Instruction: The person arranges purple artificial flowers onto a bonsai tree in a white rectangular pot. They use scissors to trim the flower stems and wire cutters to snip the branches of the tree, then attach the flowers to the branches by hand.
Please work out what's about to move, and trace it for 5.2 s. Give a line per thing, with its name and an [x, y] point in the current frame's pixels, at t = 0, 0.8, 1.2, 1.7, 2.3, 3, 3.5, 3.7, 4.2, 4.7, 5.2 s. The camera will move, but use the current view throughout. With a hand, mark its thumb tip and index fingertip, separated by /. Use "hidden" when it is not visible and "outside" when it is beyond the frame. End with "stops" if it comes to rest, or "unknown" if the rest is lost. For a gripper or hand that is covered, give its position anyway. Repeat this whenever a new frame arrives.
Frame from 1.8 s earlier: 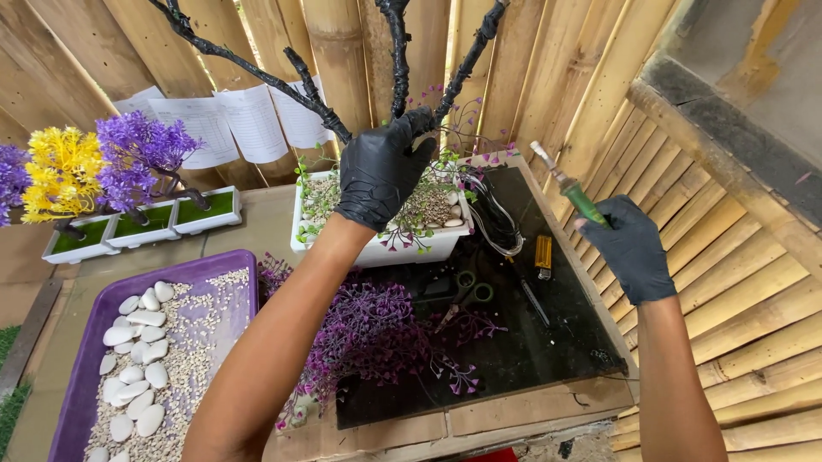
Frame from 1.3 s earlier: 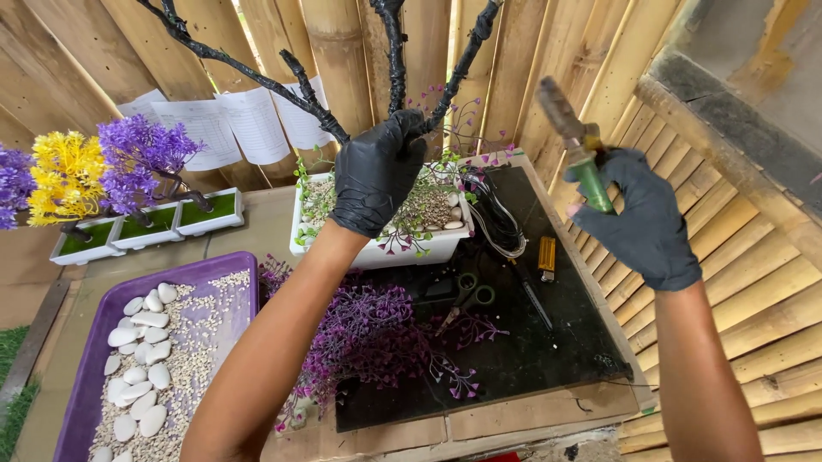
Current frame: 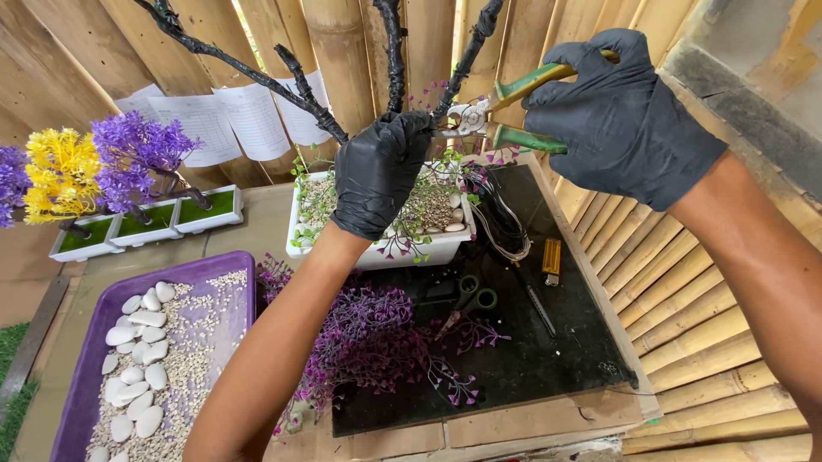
green and yellow handled wire cutters: [521, 113] [519, 107] [519, 101] [521, 100] [517, 107] [534, 110] [550, 105] [618, 85] [538, 199] [521, 204] [523, 208]
left hand: [425, 130]/[430, 116] [425, 129]/[430, 116] [425, 130]/[431, 116] [422, 126]/[422, 139] [414, 151]/[426, 120] [417, 140]/[425, 116] [426, 128]/[425, 114] [427, 129]/[424, 113] [428, 132]/[428, 116] [387, 181]/[389, 160] [444, 378]/[450, 352]
right hand: [549, 144]/[539, 130] [549, 140]/[535, 125] [558, 140]/[539, 99] [545, 132]/[531, 92] [542, 109]/[534, 118] [561, 139]/[536, 115] [588, 128]/[572, 118] [634, 128]/[632, 95] [548, 203]/[552, 199] [536, 212]/[531, 209] [490, 338]/[496, 324]

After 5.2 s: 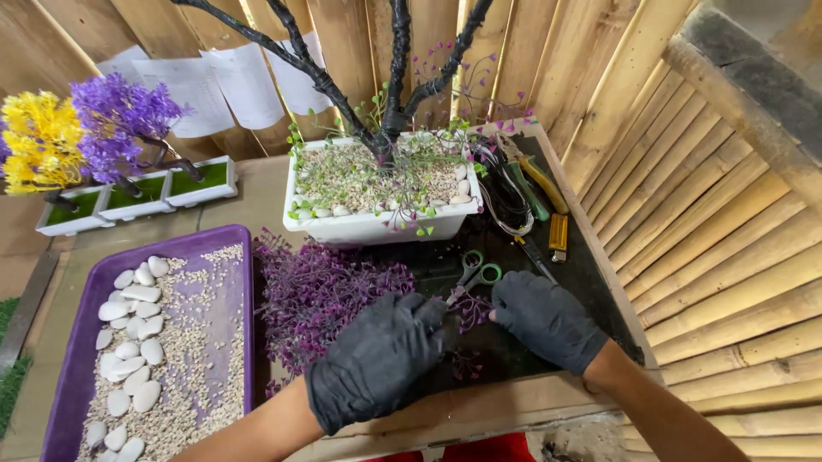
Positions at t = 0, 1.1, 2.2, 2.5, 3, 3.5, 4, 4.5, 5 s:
purple artificial flower sprig: [464, 359] [545, 284] [495, 344] [493, 343] [493, 338] [499, 276] [483, 202] hidden hidden
left hand: [446, 356]/[452, 330] [445, 307]/[440, 295] [388, 301]/[422, 281] [407, 307]/[427, 281] [412, 280]/[430, 257] [434, 205]/[418, 179] [409, 114]/[415, 89] [425, 108]/[425, 74] [424, 106]/[429, 73]
right hand: [492, 316]/[499, 303] [491, 294]/[489, 294] [496, 341]/[483, 344] [494, 337]/[482, 339] [490, 328]/[491, 337] [518, 187]/[473, 172] [459, 128]/[468, 131] [445, 102]/[458, 115] [440, 101]/[457, 118]

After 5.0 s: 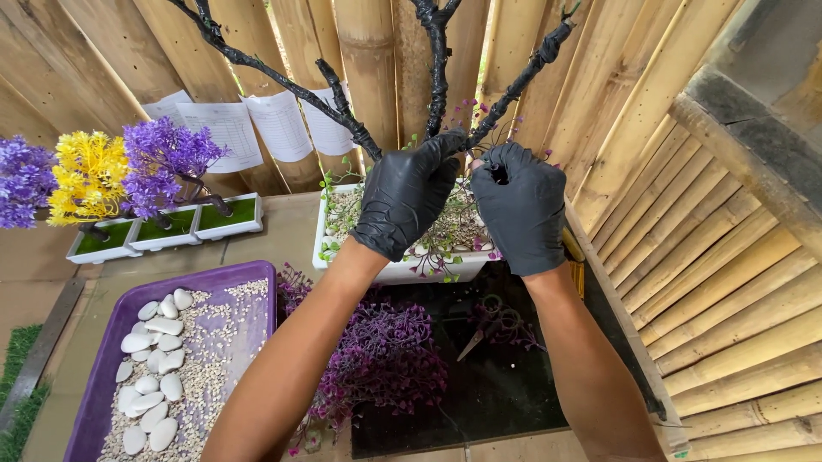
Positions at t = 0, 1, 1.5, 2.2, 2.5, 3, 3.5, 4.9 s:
purple artificial flower sprig: hidden hidden hidden hidden hidden hidden [413, 397] [444, 409]
left hand: [456, 161]/[462, 132] [451, 164]/[458, 134] [459, 152]/[461, 137] [454, 156]/[460, 136] [428, 173]/[432, 159] [378, 237]/[387, 212] [373, 433]/[381, 399] [390, 393]/[407, 373]
right hand: [471, 157]/[487, 173] [472, 161]/[483, 171] [473, 157]/[477, 168] [475, 161]/[478, 164] [529, 190]/[537, 172] [485, 360]/[482, 342] [433, 388]/[420, 376] [474, 397]/[460, 381]

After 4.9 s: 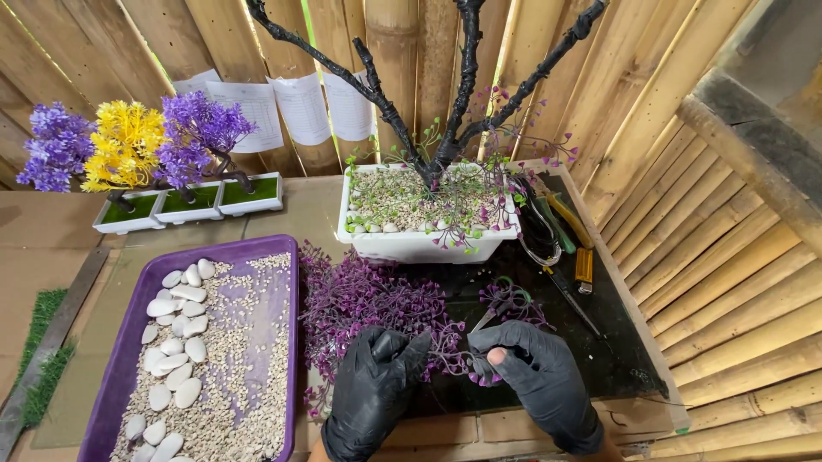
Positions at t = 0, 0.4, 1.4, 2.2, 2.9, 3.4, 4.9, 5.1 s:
purple artificial flower sprig: [462, 362] [473, 357] [444, 290] [409, 76] [445, 70] [426, 107] [425, 109] [423, 114]
left hand: [409, 350]/[430, 326] [429, 337]/[434, 326] [500, 300]/[505, 286] [487, 91]/[485, 86] [495, 98]/[496, 94] [489, 101]/[489, 92] [488, 107]/[491, 96] [483, 104]/[486, 96]
right hand: [491, 350]/[476, 340] [510, 344]/[489, 314] [512, 276]/[514, 269] [527, 121]/[527, 102] [539, 108]/[541, 83] [533, 108]/[513, 108] [540, 107]/[530, 77] [535, 108]/[525, 82]

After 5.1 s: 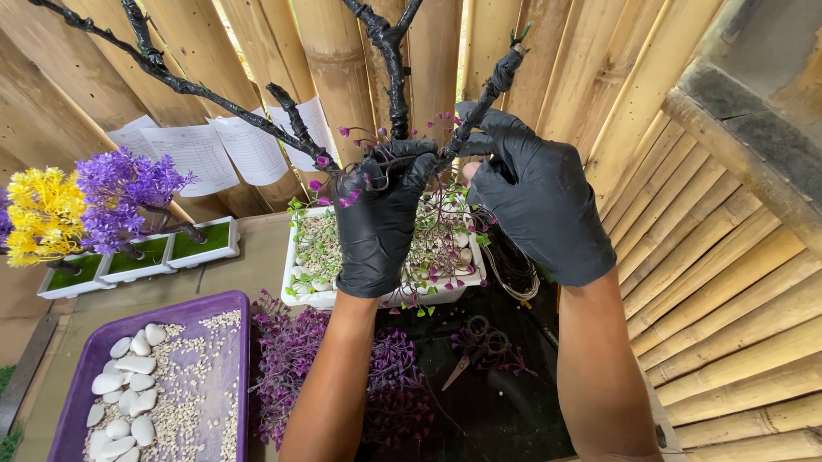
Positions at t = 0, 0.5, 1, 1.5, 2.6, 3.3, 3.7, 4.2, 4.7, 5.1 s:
purple artificial flower sprig: [360, 164] [371, 172] [363, 170] [361, 173] [351, 203] stops
purple artificial flower sprig: hidden hidden hidden hidden hidden hidden hidden [368, 432] [394, 432] [416, 448]
left hand: [418, 157]/[422, 146] [437, 160]/[429, 147] [429, 171]/[416, 143] [428, 180]/[414, 155] [300, 430]/[306, 417] outside [335, 461]/[322, 459] outside/[318, 461] outside outside
right hand: [475, 162]/[462, 130] [458, 163]/[461, 152] [445, 152]/[460, 132] [446, 163]/[461, 128] [363, 449]/[333, 415] [381, 368]/[369, 356] [402, 368]/[399, 356] [368, 443]/[377, 439] [413, 405]/[406, 399] [425, 416]/[419, 416]

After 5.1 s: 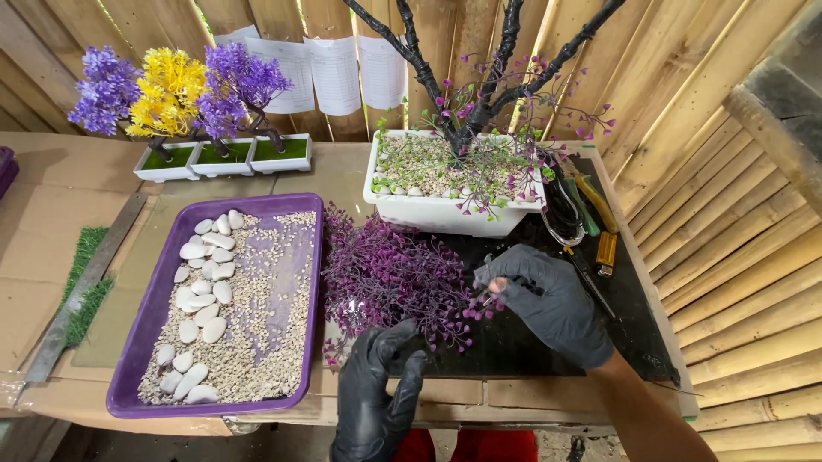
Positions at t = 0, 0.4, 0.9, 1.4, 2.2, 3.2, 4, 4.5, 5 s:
purple artificial flower sprig: [480, 303] [512, 381] [641, 347] [695, 297] [689, 162] [599, 124] [589, 130] stops
left hand: [415, 356]/[413, 328] [467, 339]/[478, 328] [582, 304]/[587, 301] [599, 266]/[615, 252] [647, 161]/[661, 143] [534, 46]/[542, 28] [533, 61]/[545, 54] stops
right hand: [493, 278]/[485, 281] [509, 353]/[497, 353] [538, 342]/[547, 305] [594, 281]/[605, 260] [652, 183]/[653, 139] [580, 73]/[577, 74] [572, 77]/[569, 74] stops

